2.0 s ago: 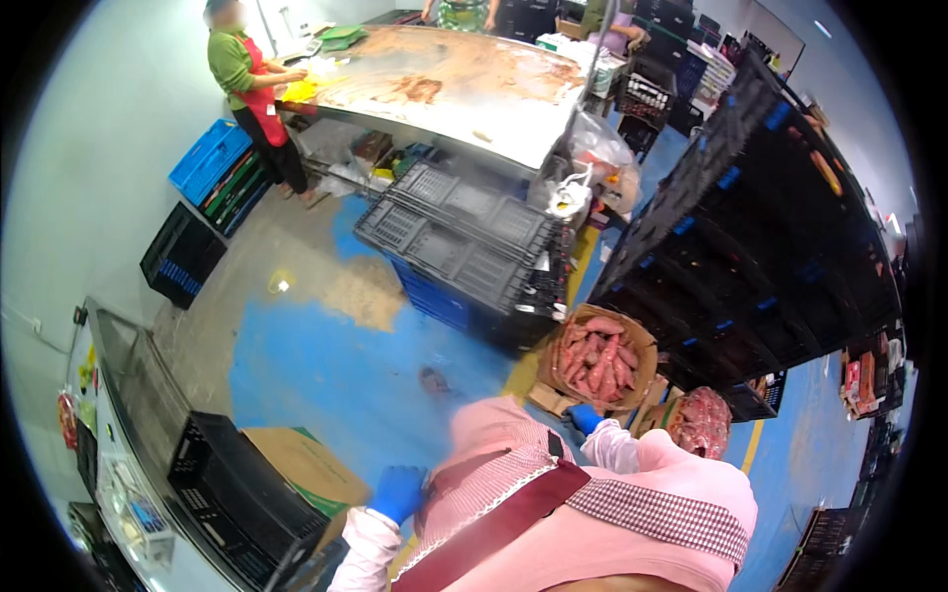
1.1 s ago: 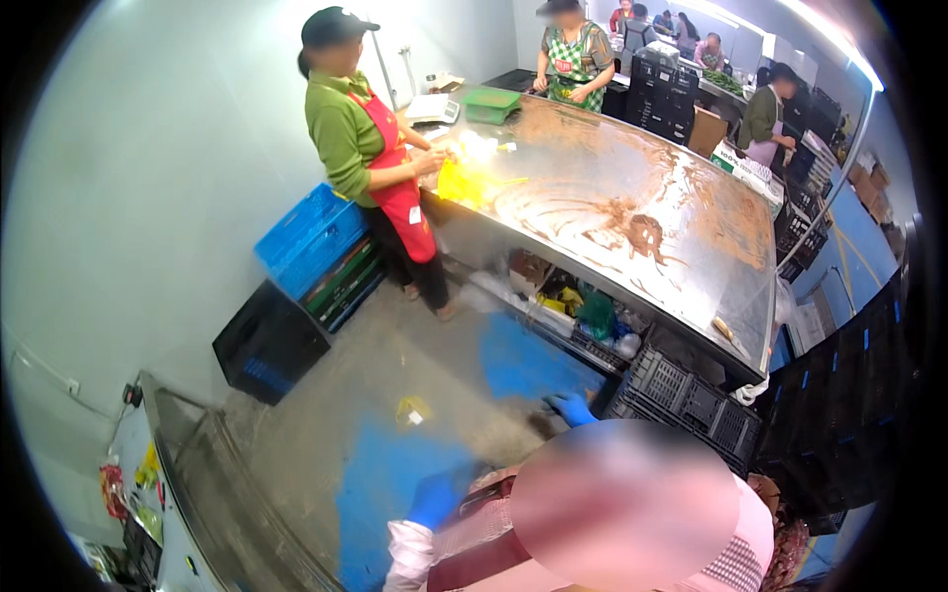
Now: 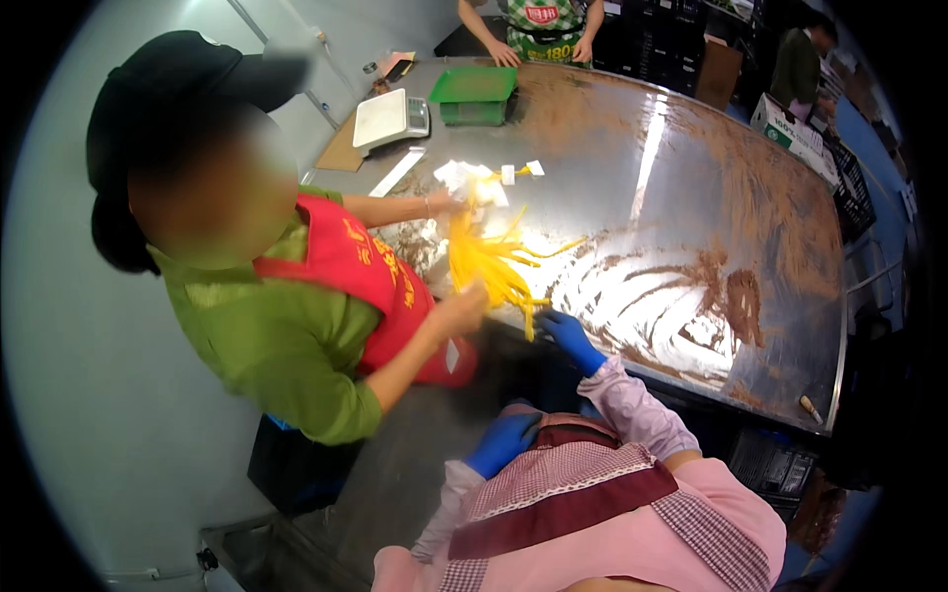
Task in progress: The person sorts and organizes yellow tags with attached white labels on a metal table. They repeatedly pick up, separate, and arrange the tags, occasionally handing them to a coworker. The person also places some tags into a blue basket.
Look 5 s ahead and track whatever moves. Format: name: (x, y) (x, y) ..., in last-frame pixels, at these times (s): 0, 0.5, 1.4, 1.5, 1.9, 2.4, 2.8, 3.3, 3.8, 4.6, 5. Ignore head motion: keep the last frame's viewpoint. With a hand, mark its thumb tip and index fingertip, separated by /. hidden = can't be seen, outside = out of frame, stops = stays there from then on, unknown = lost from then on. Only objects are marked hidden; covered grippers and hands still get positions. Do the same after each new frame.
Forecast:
left hand: (539, 426)/(537, 412) (498, 302)/(503, 290) (481, 257)/(476, 241) (462, 248)/(455, 233) (491, 259)/(495, 237) (503, 291)/(509, 280) (510, 291)/(517, 277) (526, 307)/(531, 292) (534, 308)/(537, 299) stops
right hand: (540, 321)/(533, 318) (521, 287)/(522, 277) (523, 290)/(518, 290) (524, 291)/(519, 291) (479, 261)/(481, 250) (480, 266)/(476, 252) (493, 277)/(493, 258) (502, 283)/(502, 270) (505, 280)/(503, 270) unknown

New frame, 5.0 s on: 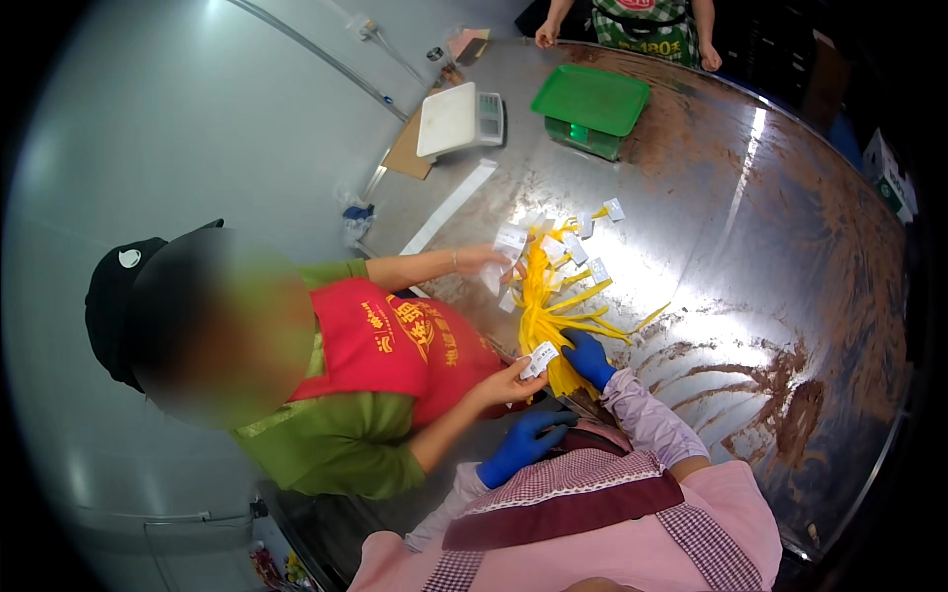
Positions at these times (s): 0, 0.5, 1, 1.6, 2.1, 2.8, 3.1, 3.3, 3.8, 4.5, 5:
left hand: (564, 431)/(572, 417) (567, 429)/(574, 416) (556, 431)/(564, 418) (575, 419)/(586, 407) (575, 419)/(585, 406) (441, 360)/(458, 345) (528, 419)/(539, 412) (550, 426)/(563, 418) (558, 414)/(569, 406) (560, 419)/(571, 412) (564, 419)/(574, 409)

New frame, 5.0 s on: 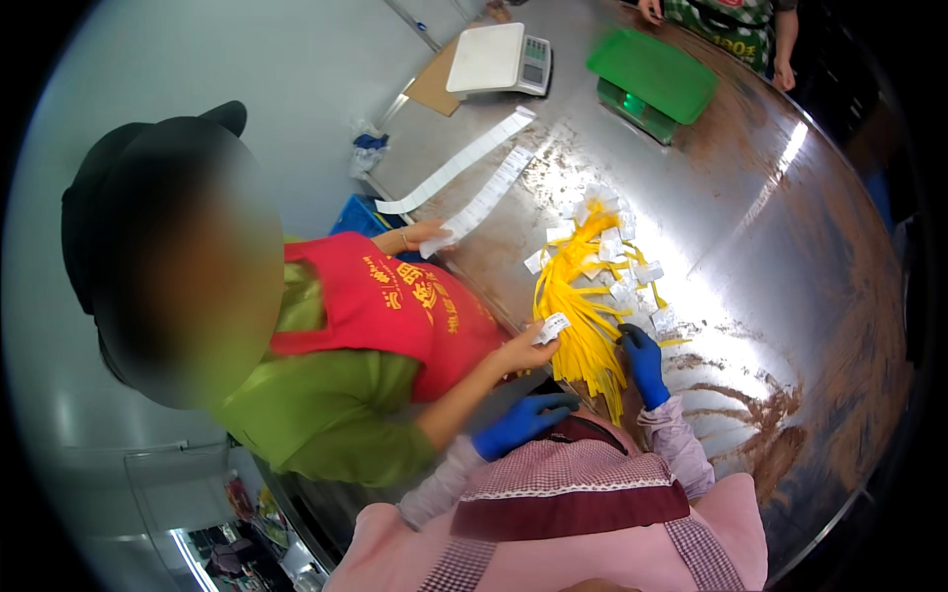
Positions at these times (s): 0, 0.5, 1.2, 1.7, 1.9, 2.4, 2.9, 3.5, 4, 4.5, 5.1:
bundle of yellow tags with white labels: (563, 287) (564, 285) (601, 312) (585, 314) (581, 315) (597, 316) (593, 300) (583, 311) stops
left hand: (567, 413)/(578, 402) (570, 412)/(581, 401) (564, 395)/(574, 385) (592, 332)/(573, 313) (575, 328)/(571, 315) (574, 328)/(586, 323) (586, 365)/(597, 357) (575, 412)/(587, 411) (503, 337)/(514, 334) (413, 450)/(418, 446) (346, 386)/(354, 382)
right hand: (626, 339)/(623, 329) (573, 335)/(594, 300) (633, 348)/(654, 318) (604, 358)/(606, 344) (674, 294)/(690, 277) (690, 316)/(682, 316) (594, 362)/(597, 338) (602, 334)/(610, 312) (540, 192)/(536, 181) (455, 424)/(454, 412) (336, 243)/(336, 229)

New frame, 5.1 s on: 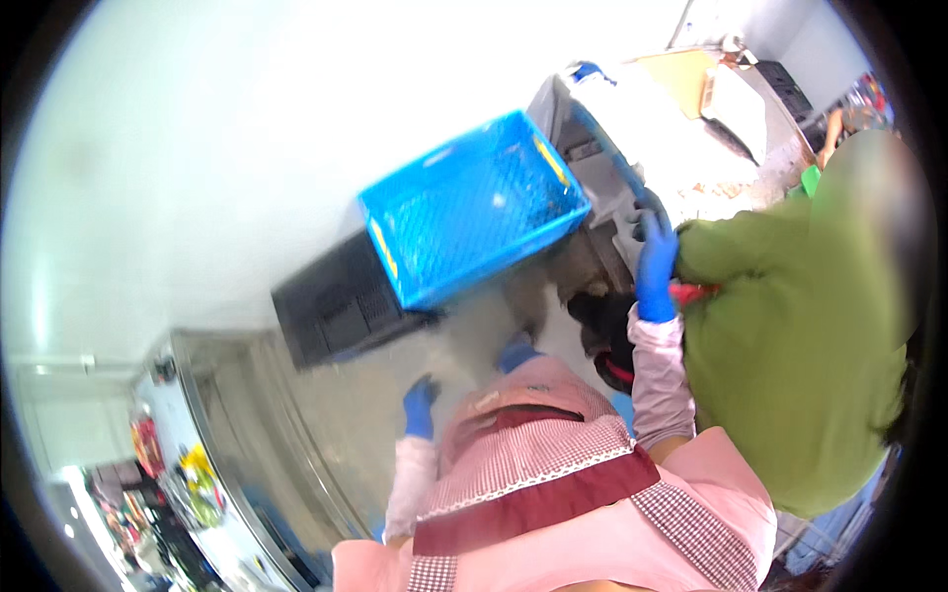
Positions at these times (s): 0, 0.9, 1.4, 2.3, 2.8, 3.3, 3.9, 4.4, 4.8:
bundle of yellow tags with white labels: (765, 363) (765, 363) (765, 363) (758, 351) (784, 327) (783, 359) (790, 360) (788, 291) (769, 291)
left hand: (425, 378)/(431, 373) (618, 185)/(624, 188) (684, 254)/(683, 250) (676, 203)/(688, 182) (726, 232)/(728, 232) (748, 181)/(747, 185) (748, 273)/(745, 285) (739, 271)/(734, 282) (710, 265)/(704, 275)
right hand: (644, 214)/(641, 194) (712, 343)/(720, 346) (726, 370)/(734, 372) (738, 357)/(756, 363) (770, 336)/(773, 341) (776, 367)/(783, 372) (782, 359)/(789, 366) (761, 311)/(770, 316) (736, 306)/(741, 308)

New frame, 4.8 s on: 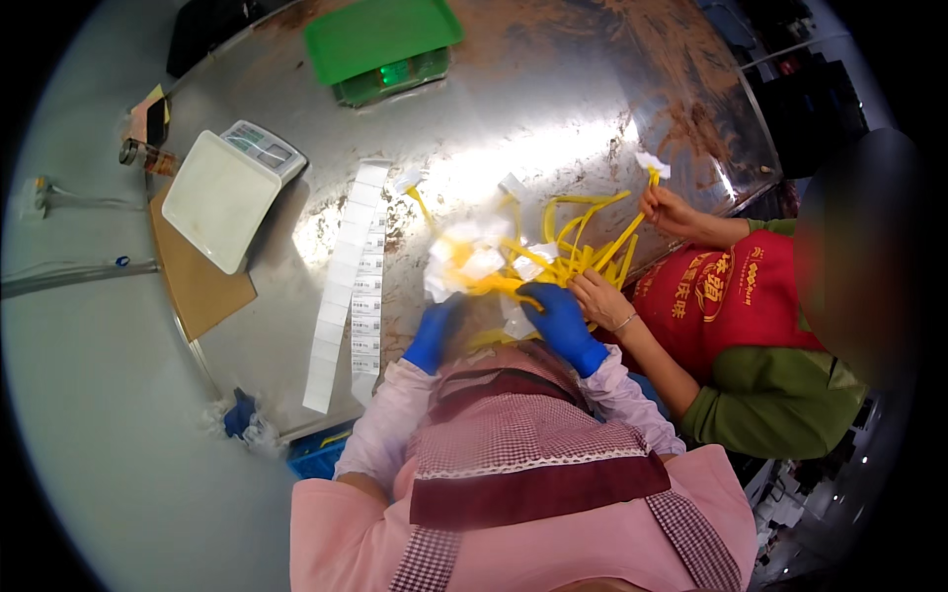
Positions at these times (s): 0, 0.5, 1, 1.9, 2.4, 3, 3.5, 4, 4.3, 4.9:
bundle of yellow tags with white labels: (521, 274) (532, 279) (515, 300) (520, 307) (521, 309) (535, 312) (535, 312) (535, 312) (535, 312) (521, 290)
left hand: (454, 299)/(463, 299) (468, 311)/(474, 304) (463, 311)/(472, 298) (459, 310)/(474, 302) (432, 310)/(442, 295) (321, 308)/(311, 299) (363, 310)/(327, 294) (357, 309)/(331, 295) (420, 310)/(429, 297) (474, 327)/(486, 320)
right hand: (522, 307)/(524, 287) (521, 297)/(520, 286) (557, 320)/(561, 305) (633, 330)/(622, 319) (698, 245)/(690, 242) (660, 231)/(656, 231) (658, 229)/(656, 234) (499, 294)/(501, 287) (478, 304)/(482, 302) (487, 333)/(488, 336)

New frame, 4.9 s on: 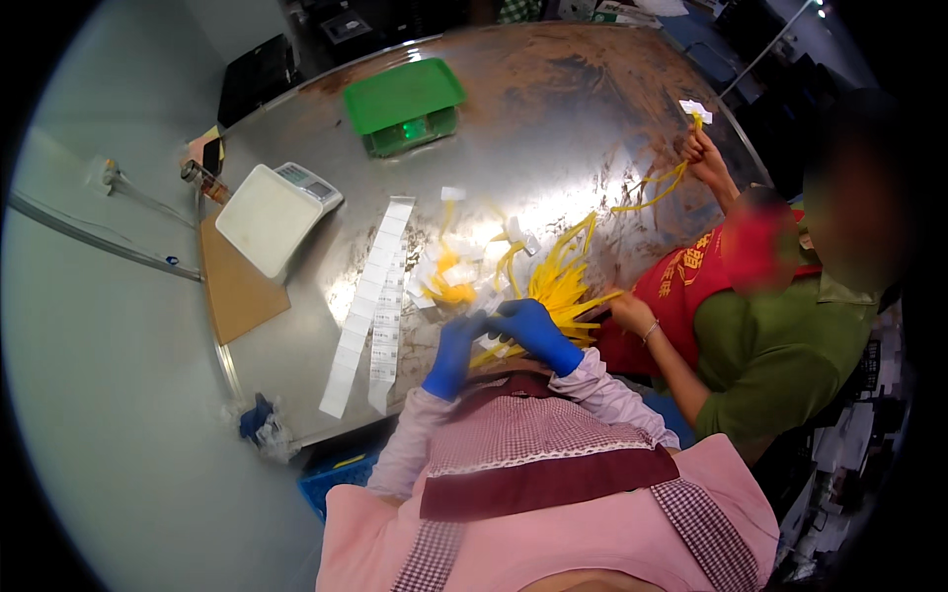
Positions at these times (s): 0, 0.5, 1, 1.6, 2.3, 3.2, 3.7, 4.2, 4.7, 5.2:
strip of printed white labels: (387, 318) (387, 318) (387, 318) (398, 328) (564, 218) (586, 192) stops
single yellow tag with white label: (492, 351) (396, 383) (164, 373) (246, 319) (265, 326) (344, 362) (331, 360) stops
single yellow tag with white label: hidden hidden hidden hidden hidden hidden hidden (462, 354) (448, 322) (430, 334)
left hand: (479, 319)/(490, 317) (275, 350)/(290, 338) (110, 397)/(108, 381) (293, 323)/(292, 315) (318, 334)/(315, 321) (369, 367)/(358, 348) (357, 352)/(340, 335) (442, 310)/(458, 307) (422, 295)/(436, 291) (409, 321)/(430, 319)
right hand: (490, 319)/(492, 328) (493, 412)/(487, 413) (458, 353)/(459, 340) (413, 309)/(418, 291) (592, 203)/(592, 182) (485, 287)/(486, 288) (491, 280)/(494, 270) (446, 318)/(447, 300) (459, 327)/(465, 312) (424, 338)/(421, 320)

